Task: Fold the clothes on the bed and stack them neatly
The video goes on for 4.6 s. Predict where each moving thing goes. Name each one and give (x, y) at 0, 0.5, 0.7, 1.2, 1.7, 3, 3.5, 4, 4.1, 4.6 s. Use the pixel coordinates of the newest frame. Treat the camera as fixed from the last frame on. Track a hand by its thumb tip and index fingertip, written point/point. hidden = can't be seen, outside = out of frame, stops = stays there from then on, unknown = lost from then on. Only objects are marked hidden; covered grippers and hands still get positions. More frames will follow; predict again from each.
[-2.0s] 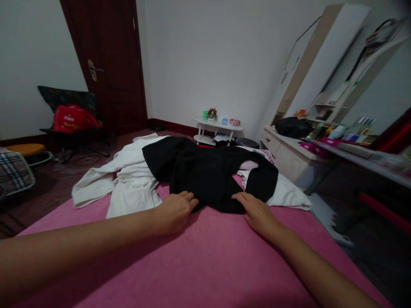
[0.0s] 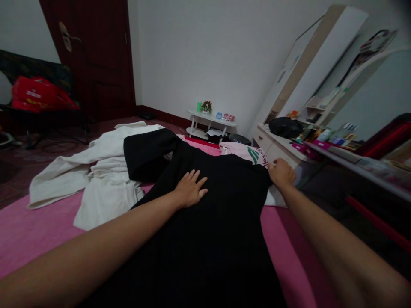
black long-sleeved top: (205, 218) (205, 223) (206, 223) (204, 229) (200, 229) (202, 215) (203, 235) (193, 228) (194, 229) (203, 227)
left hand: (208, 190)/(207, 178) (208, 190)/(206, 178) (208, 190)/(206, 178) (208, 190)/(206, 179) (194, 230)/(201, 206) unknown
right hand: (270, 164)/(274, 164) (259, 190)/(264, 192) (278, 163)/(280, 165) (248, 191)/(258, 188) (256, 219)/(251, 213) (177, 205)/(180, 187) (178, 217)/(165, 212) (198, 205)/(201, 194) (207, 199)/(208, 196) (223, 161)/(225, 153)

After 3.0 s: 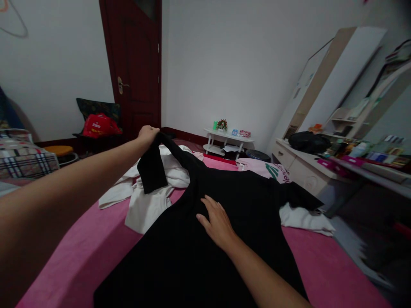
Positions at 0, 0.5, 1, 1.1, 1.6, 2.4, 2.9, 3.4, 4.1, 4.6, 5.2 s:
black long-sleeved top: (222, 227) (224, 241) (214, 238) (215, 238) (224, 237) (238, 228) (234, 223) (232, 222) (234, 235) (235, 235) (237, 228)
right hand: (199, 214)/(201, 199) (202, 224)/(191, 218) (218, 217)/(220, 207) (226, 212)/(227, 209) (240, 177)/(241, 169) (244, 174)/(243, 171) (224, 171)/(227, 165) (214, 170)/(213, 164) (233, 200)/(228, 194) outside/(210, 267) (230, 269)/(223, 254)

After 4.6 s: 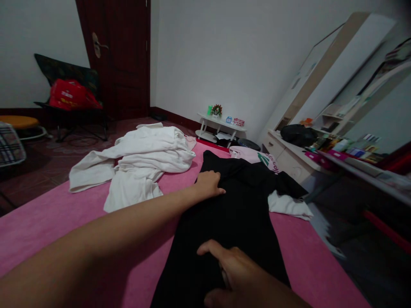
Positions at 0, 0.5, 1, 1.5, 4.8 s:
black long-sleeved top: (226, 222) (228, 215) (228, 217) (228, 219) (227, 210)
left hand: (223, 190)/(218, 179) (225, 188)/(221, 178) (225, 188)/(223, 175) (225, 188)/(223, 176) (214, 159)/(217, 148)
right hand: (212, 304)/(199, 255) (221, 257)/(213, 242) (257, 176)/(268, 173) (290, 163)/(291, 167) unknown

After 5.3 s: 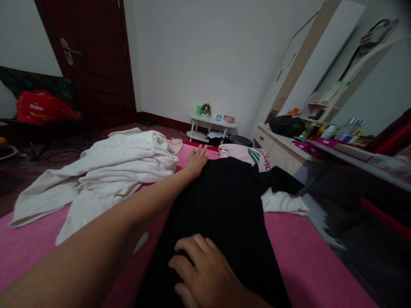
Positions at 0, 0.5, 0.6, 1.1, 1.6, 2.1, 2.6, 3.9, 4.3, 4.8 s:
black long-sleeved top: (218, 214) (218, 224) (214, 224) (219, 220) (209, 247) (210, 239) (194, 241) (201, 230) (200, 243) (199, 250)
left hand: (202, 164)/(209, 161) (213, 197)/(211, 182) (214, 197)/(211, 183) (213, 197)/(212, 184) (214, 206)/(230, 192) (194, 183)/(200, 170) (184, 148)/(191, 147) outside (195, 193)/(210, 183) (197, 176)/(205, 176)
right hand: (176, 292)/(171, 264) outside (213, 236)/(204, 226) (297, 172)/(301, 179) (231, 222)/(230, 213) outside outside/(225, 307) (211, 185)/(210, 175) (211, 217)/(213, 201) outside

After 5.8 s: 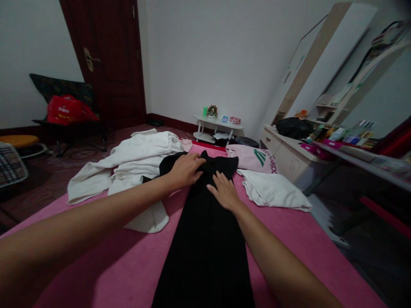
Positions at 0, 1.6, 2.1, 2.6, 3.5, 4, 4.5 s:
black long-sleeved top: (209, 222) (213, 232) (210, 223) (210, 221) (210, 223) (216, 207) (212, 226)
left hand: (201, 171)/(205, 161) (203, 207)/(200, 212) (170, 191)/(153, 203) (163, 204)/(161, 197) unknown
right hand: (210, 182)/(214, 171) (223, 179)/(220, 172) (216, 182)/(214, 175) stops

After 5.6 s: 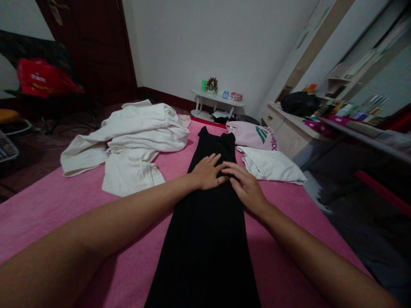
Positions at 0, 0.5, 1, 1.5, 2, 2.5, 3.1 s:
black long-sleeved top: (209, 205) (212, 194) (226, 138) (221, 158) (218, 157) (216, 171) (216, 183)
left hand: (229, 178)/(227, 163) (170, 214)/(207, 199) (210, 137)/(209, 135) (228, 156)/(225, 147) (216, 149)/(208, 140) (210, 156)/(205, 153) (202, 148)/(200, 149)
right hand: (233, 179)/(221, 172) (237, 231)/(218, 210) (246, 148)/(235, 150) (233, 149)/(233, 141) (224, 146)/(222, 142) (230, 159)/(226, 153) (237, 149)/(234, 144)

